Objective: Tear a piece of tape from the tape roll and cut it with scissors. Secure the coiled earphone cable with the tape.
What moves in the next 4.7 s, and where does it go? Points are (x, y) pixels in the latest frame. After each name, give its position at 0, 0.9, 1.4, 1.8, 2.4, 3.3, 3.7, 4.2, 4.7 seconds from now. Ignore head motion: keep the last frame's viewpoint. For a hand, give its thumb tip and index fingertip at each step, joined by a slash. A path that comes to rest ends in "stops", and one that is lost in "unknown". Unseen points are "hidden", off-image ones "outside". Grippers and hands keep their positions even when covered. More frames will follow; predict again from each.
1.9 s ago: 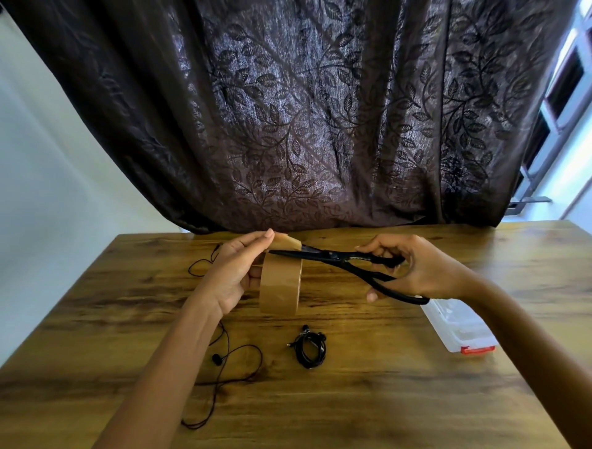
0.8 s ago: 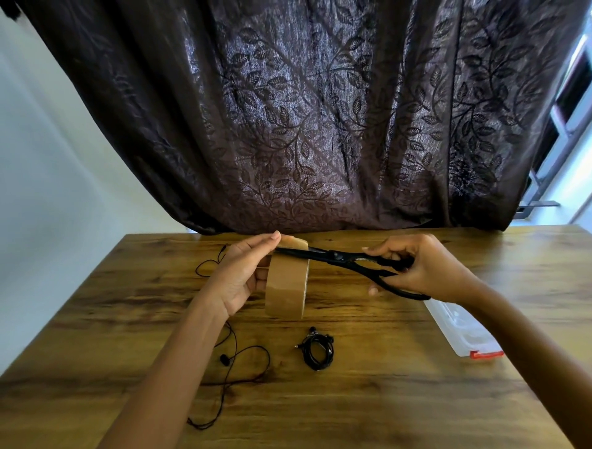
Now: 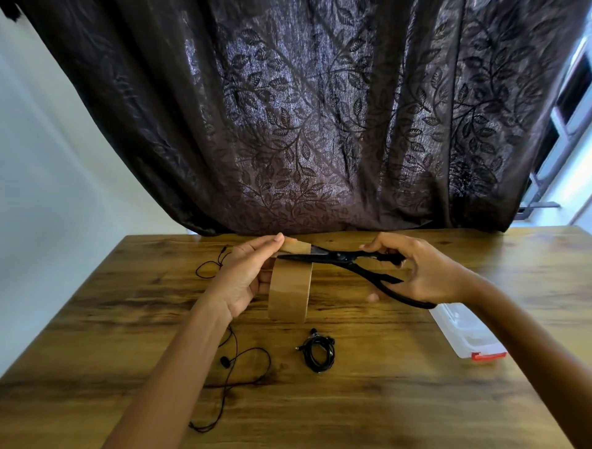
brown tape roll: (290, 287) (272, 285) (298, 299) (321, 304) (330, 304) (350, 302) (355, 293) stops
black scissors: (356, 263) (371, 278) (380, 318) (381, 322) (380, 311) stops
small strip of brown tape: (296, 245) (270, 241) (292, 256) (310, 263) (319, 266) (306, 290) (306, 292) (306, 293) (314, 305)
left hand: (284, 235)/(298, 238) (257, 238)/(267, 235) (280, 253)/(291, 253) (300, 260)/(311, 260) (308, 263)/(320, 262) (296, 287)/(303, 286) (297, 289)/(305, 287) (299, 287)/(310, 287) (308, 298)/(319, 303)
right hand: (368, 298)/(361, 257) (367, 308)/(381, 286) (383, 332)/(389, 334) (382, 337)/(392, 334) (330, 311)/(328, 305) (351, 314)/(354, 316) (316, 289)/(312, 287) (312, 300)/(311, 294) (319, 308)/(318, 310)

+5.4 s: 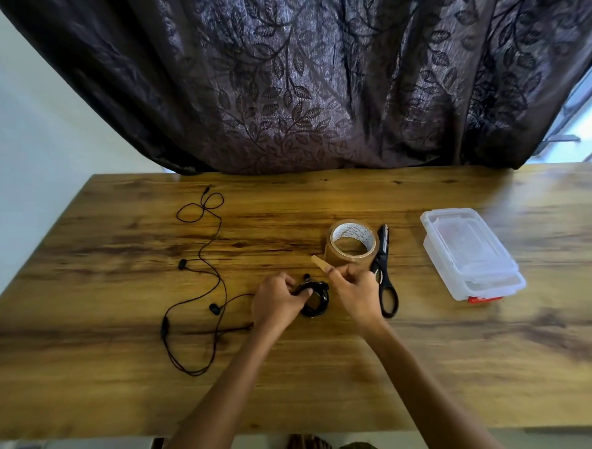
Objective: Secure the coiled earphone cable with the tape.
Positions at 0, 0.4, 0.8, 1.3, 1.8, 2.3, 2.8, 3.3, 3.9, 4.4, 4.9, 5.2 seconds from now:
small strip of brown tape: (321, 264) (318, 265) (325, 254) (324, 216) (353, 82) (343, 37) (329, 54) (327, 58) (324, 60) (331, 58) (329, 66) (320, 71)
coiled black earphones: (313, 297) (312, 299) (311, 296) (312, 265) (312, 167) (316, 110) (327, 100) (321, 99) (312, 101) (319, 102) (316, 116) (315, 122)
left hand: (310, 286)/(295, 280) (303, 288)/(297, 282) (303, 282)/(299, 276) (310, 248)/(314, 240) (310, 141)/(315, 135) (313, 76)/(318, 75) (322, 61)/(328, 55) (313, 56)/(319, 46) (307, 61)/(314, 58) (314, 63)/(321, 54) (334, 77)/(321, 75) (321, 81)/(317, 81)
right hand: (328, 264)/(328, 279) (325, 270)/(320, 289) (330, 262)/(318, 276) (327, 226)/(314, 253) (359, 102)/(321, 142) (357, 59)/(364, 53) (347, 67)/(349, 66) (313, 85)/(327, 63) (330, 87)/(333, 57) (326, 64)/(327, 70) (324, 82)/(319, 87) (327, 101)/(335, 77)

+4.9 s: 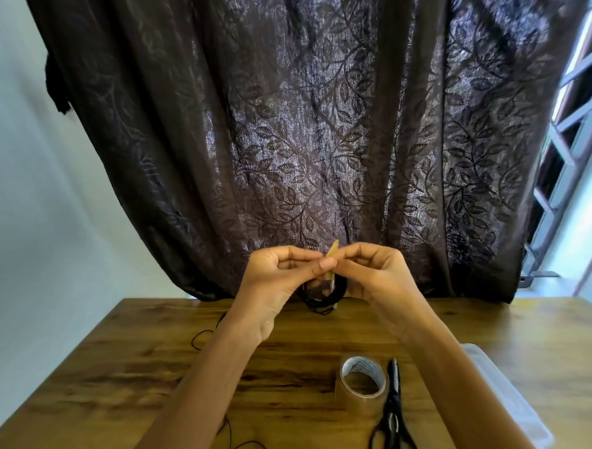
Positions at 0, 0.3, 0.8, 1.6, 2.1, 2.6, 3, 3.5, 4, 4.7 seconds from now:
small strip of brown tape: (331, 255) (326, 257) (332, 267) (328, 262) (335, 277) (334, 277) (332, 275) (328, 272) (322, 280) (326, 358)
coiled black earphones: (324, 287) (324, 291) (327, 295) (328, 294) (330, 298) (331, 300) (330, 297) (326, 296) (324, 305) (327, 374)
left hand: (335, 265)/(326, 256) (326, 263)/(324, 260) (329, 268)/(323, 264) (327, 263)/(320, 264) (334, 281)/(328, 267) (327, 275)/(327, 271) (327, 270)/(327, 271) (322, 272)/(322, 269) (320, 276)/(316, 275) (321, 349)/(318, 343)
right hand: (329, 265)/(325, 263) (331, 277)/(335, 258) (328, 281)/(326, 263) (328, 273)/(319, 255) (328, 286)/(329, 271) (328, 284)/(325, 278) (331, 277)/(334, 279) (324, 280)/(324, 246) (318, 288)/(315, 278) (329, 357)/(335, 347)

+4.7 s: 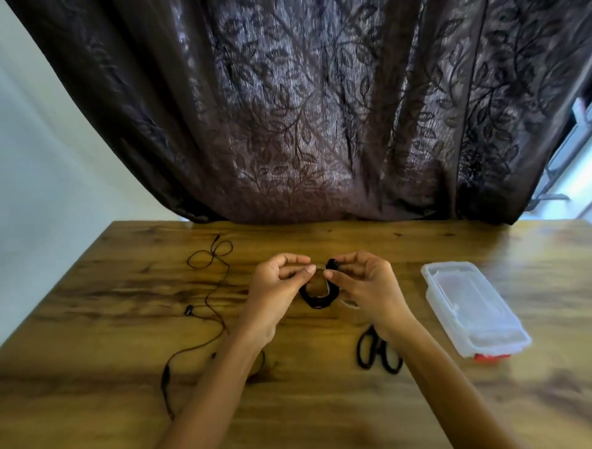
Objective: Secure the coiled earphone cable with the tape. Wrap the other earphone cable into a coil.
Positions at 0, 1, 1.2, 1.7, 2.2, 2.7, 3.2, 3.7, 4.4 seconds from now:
small strip of brown tape: (320, 273) (320, 349) hidden hidden hidden hidden hidden hidden hidden
coiled black earphones: (320, 288) (322, 360) (317, 357) stops
long black earphones: (216, 319) (216, 319) (216, 319) (216, 319) (205, 326) (179, 321) (186, 279) (220, 279) (236, 250)
left hand: (315, 264)/(312, 259) (315, 345)/(311, 344) (294, 338)/(296, 339) (195, 329)/(198, 328) (155, 323)/(157, 322) (170, 314)/(175, 325) (137, 225)/(149, 237) (156, 208)/(172, 222) (191, 232)/(210, 251)
right hand: (324, 272)/(330, 263) (324, 342)/(332, 340) (320, 333)/(333, 321) (234, 332)/(234, 326) (189, 346)/(194, 333) (175, 321)/(175, 321) (218, 256)/(216, 255) (256, 243)/(258, 241) (298, 186)/(289, 186)

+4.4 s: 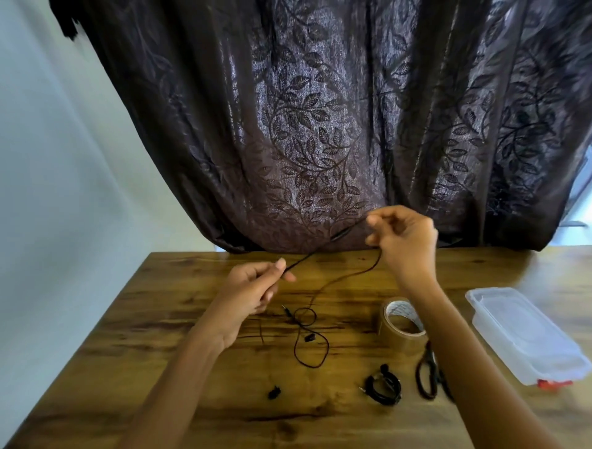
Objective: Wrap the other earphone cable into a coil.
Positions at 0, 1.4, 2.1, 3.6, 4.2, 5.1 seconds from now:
long black earphones: (314, 278) (307, 261) (304, 247) (319, 242) (298, 231) (326, 238)
left hand: (285, 260)/(297, 278) (286, 245)/(297, 259) (300, 225)/(315, 228) (320, 230)/(344, 233) (293, 210)/(313, 204) (327, 226)/(347, 236)
right hand: (370, 217)/(368, 217) (362, 203)/(360, 209) (317, 250)/(306, 229) (342, 196)/(327, 192) (319, 264)/(310, 258) (347, 205)/(341, 199)

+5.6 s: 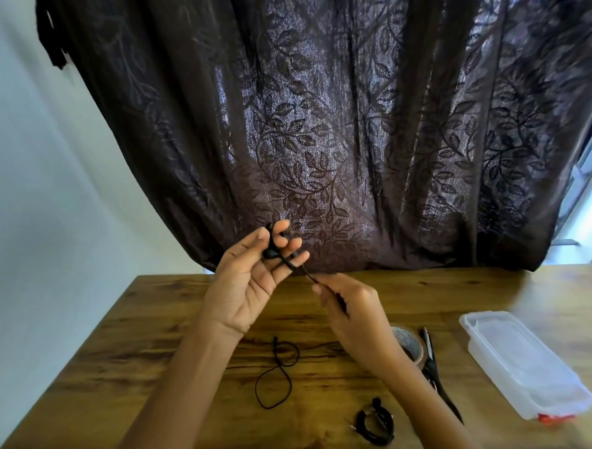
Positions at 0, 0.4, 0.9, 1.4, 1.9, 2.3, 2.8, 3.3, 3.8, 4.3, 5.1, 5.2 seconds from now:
long black earphones: (280, 250) (279, 247) (321, 256) (305, 242) (287, 244) (314, 252) (313, 262) (285, 241) (310, 257) (315, 264) (294, 256) (303, 259)
left hand: (273, 233)/(293, 228) (274, 237)/(286, 224) (320, 243)/(343, 251) (299, 221)/(319, 224) (279, 226)/(301, 222) (318, 246)/(331, 238) (316, 228)/(334, 249) (274, 223)/(301, 216) (312, 268)/(325, 239) (329, 253)/(341, 250) (296, 259)/(307, 234) (306, 264)/(319, 239)
right hand: (315, 283)/(305, 276) (314, 309)/(318, 316) (323, 233)/(325, 232) (339, 233)/(334, 226) (327, 291)/(320, 285) (335, 277)/(316, 274) (348, 225)/(345, 220) (326, 289)/(321, 281) (348, 260)/(327, 263) (346, 228)/(337, 224) (330, 284)/(322, 288) (333, 273)/(326, 279)

